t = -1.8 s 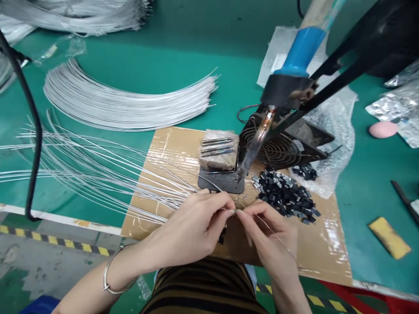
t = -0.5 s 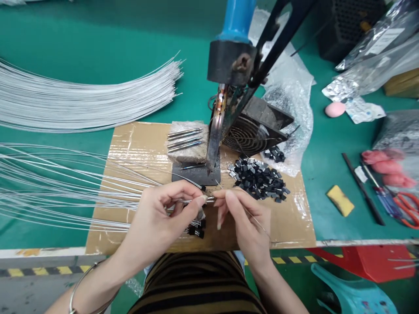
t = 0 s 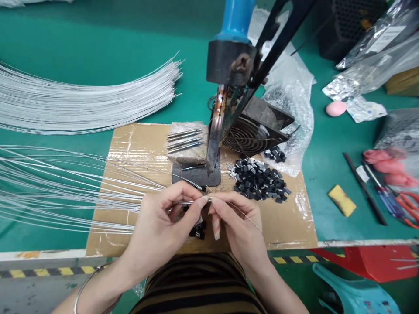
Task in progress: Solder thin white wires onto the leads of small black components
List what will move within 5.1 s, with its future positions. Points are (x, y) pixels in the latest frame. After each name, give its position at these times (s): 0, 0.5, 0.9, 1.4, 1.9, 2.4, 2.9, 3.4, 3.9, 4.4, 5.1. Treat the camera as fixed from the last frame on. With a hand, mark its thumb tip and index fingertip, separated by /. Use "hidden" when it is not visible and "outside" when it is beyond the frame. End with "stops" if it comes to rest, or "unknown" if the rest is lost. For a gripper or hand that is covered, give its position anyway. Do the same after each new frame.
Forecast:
pair of thin white wires: (108, 182) (108, 185) (108, 192) (107, 192) (107, 191) (106, 190) (106, 189) (106, 188) (106, 187) (104, 188) (106, 190)
right hand: (214, 202)/(209, 199) (217, 202)/(214, 209) (218, 200)/(214, 204) (217, 198)/(211, 200) (216, 200)/(211, 200) (216, 200)/(214, 200) (217, 200)/(214, 202) (217, 201)/(217, 210) (216, 203)/(216, 212) (216, 202)/(211, 206) (225, 200)/(218, 198)

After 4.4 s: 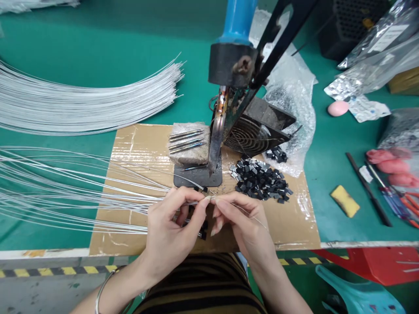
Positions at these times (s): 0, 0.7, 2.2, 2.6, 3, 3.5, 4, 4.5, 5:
thin silver solder wire: (251, 215) (254, 222) (259, 215) (253, 216) (253, 217) (248, 209) (251, 215) (253, 213) (253, 212)
pair of thin white wires: (108, 188) (110, 190) (114, 179) (115, 179) (115, 178) (114, 175) (113, 173) stops
small black component: hidden hidden (219, 195) (212, 196) (213, 196) (215, 187) (215, 179) stops
left hand: (202, 201)/(205, 206) (201, 199)/(203, 200) (201, 196)/(201, 199) (206, 199)/(208, 204) (208, 198)/(210, 204) (205, 188)/(205, 194) (206, 182)/(203, 186) (204, 176)/(204, 179) (206, 175)/(206, 178)
right hand: (218, 201)/(213, 206) (226, 200)/(220, 198) (223, 192)/(218, 189) (217, 195)/(211, 190) (217, 193)/(211, 189) (243, 194)/(236, 184) (230, 191)/(234, 204) (228, 188)/(237, 200) (229, 188)/(237, 200)

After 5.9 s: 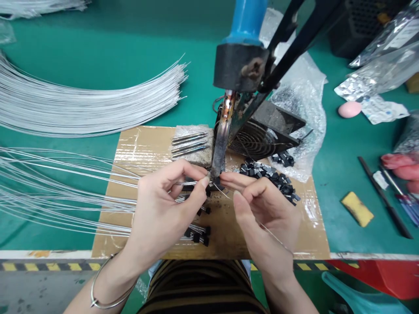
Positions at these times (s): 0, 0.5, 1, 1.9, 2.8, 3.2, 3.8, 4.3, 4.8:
thin silver solder wire: (258, 222) (257, 224) (255, 223) (253, 224) (252, 224) (251, 224) (249, 225) stops
right hand: (233, 195)/(240, 211) (232, 196)/(238, 210) (229, 197)/(237, 211) (229, 197)/(236, 211) (228, 197)/(236, 210) (227, 197)/(235, 211) (227, 198)/(233, 210) (225, 200)/(228, 209) (223, 200)/(228, 208)

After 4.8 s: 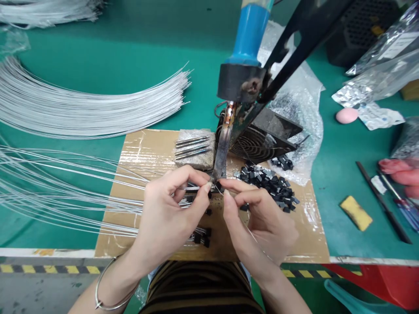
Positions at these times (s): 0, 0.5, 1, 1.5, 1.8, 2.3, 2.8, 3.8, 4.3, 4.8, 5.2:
thin silver solder wire: (247, 228) (247, 228) (247, 229) (248, 230) (249, 230) (250, 226) (321, 234) (318, 236) (316, 237) (283, 243) (250, 248)
pair of thin white wires: (113, 178) (112, 179) (111, 179) (111, 179) (110, 180) (110, 179) (92, 177) hidden hidden hidden hidden
pair of thin white wires: hidden hidden hidden hidden hidden hidden hidden hidden (29, 113) outside (89, 183)
left hand: (208, 187)/(210, 192) (207, 188)/(210, 194) (208, 187)/(210, 192) (208, 186)/(208, 191) (207, 189)/(208, 194) (206, 188)/(208, 195) (183, 199)/(189, 198) (143, 120)/(145, 122) (137, 113)/(139, 118) (133, 167)/(124, 177) (172, 212)/(163, 225)
right hand: (224, 201)/(229, 209) (225, 201)/(229, 208) (225, 201)/(229, 209) (224, 201)/(227, 209) (224, 201)/(228, 210) (227, 198)/(231, 208) (289, 194)/(294, 206) unknown

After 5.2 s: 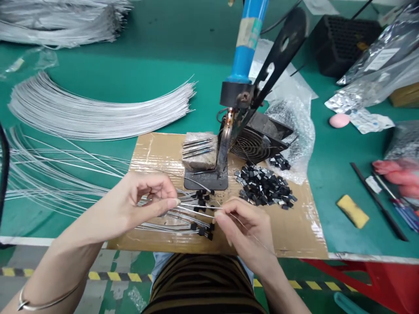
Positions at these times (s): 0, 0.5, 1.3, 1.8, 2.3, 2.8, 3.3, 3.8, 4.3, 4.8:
thin silver solder wire: (249, 234) (243, 231) (256, 217) (249, 218) stops
pair of thin white wires: (115, 173) (124, 175) (133, 175) (137, 173) (135, 174) (135, 174) (134, 181) stops
left hand: (181, 201)/(173, 212) (192, 207)/(196, 200) (210, 199)/(206, 206) (210, 197)/(207, 203) (208, 199)/(206, 206) (209, 201)/(208, 208) (208, 200)/(208, 206) (211, 198)/(209, 204) (210, 198)/(209, 204) (210, 196)/(209, 200)
right hand: (215, 214)/(218, 225) (218, 212)/(218, 222) (247, 193)/(224, 202) (220, 201)/(212, 198) (219, 201)/(215, 202) (222, 201)/(218, 206) (223, 197)/(218, 201) (224, 197)/(219, 201) (225, 195)/(220, 200) (221, 199)/(217, 198)

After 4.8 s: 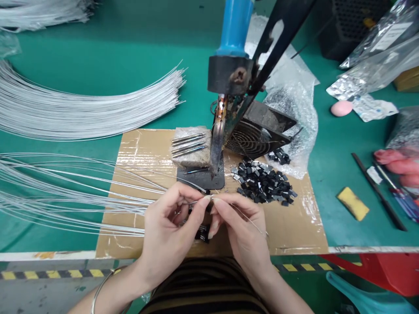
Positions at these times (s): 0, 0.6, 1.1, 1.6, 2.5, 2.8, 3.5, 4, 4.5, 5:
thin silver solder wire: (249, 220) (250, 220) (251, 214) (252, 216) (279, 234) (274, 229) (273, 215) (259, 217) (259, 217) (255, 212)
pair of thin white wires: (110, 193) (112, 191) (112, 186) (112, 187) (116, 182) (115, 182) (116, 184) (119, 183) stops
small black component: hidden hidden hidden hidden (240, 191) (238, 193) (235, 193) (215, 197) (215, 198) (217, 191)
left hand: (204, 200)/(203, 204) (204, 202)/(204, 207) (204, 204)/(204, 210) (204, 205)/(204, 207) (202, 196)/(204, 197) (202, 198)/(204, 201) (201, 195)/(203, 198) (206, 199)/(209, 203) (208, 199)/(212, 205) (208, 194)/(209, 198)
right hand: (216, 203)/(211, 202) (217, 202)/(212, 205) (220, 204)/(219, 211) (221, 201)/(217, 205) (246, 193)/(243, 189) (241, 191)/(240, 192) (236, 191)/(236, 188) (221, 196)/(217, 192) (221, 197)/(216, 192) (248, 193)/(232, 179)

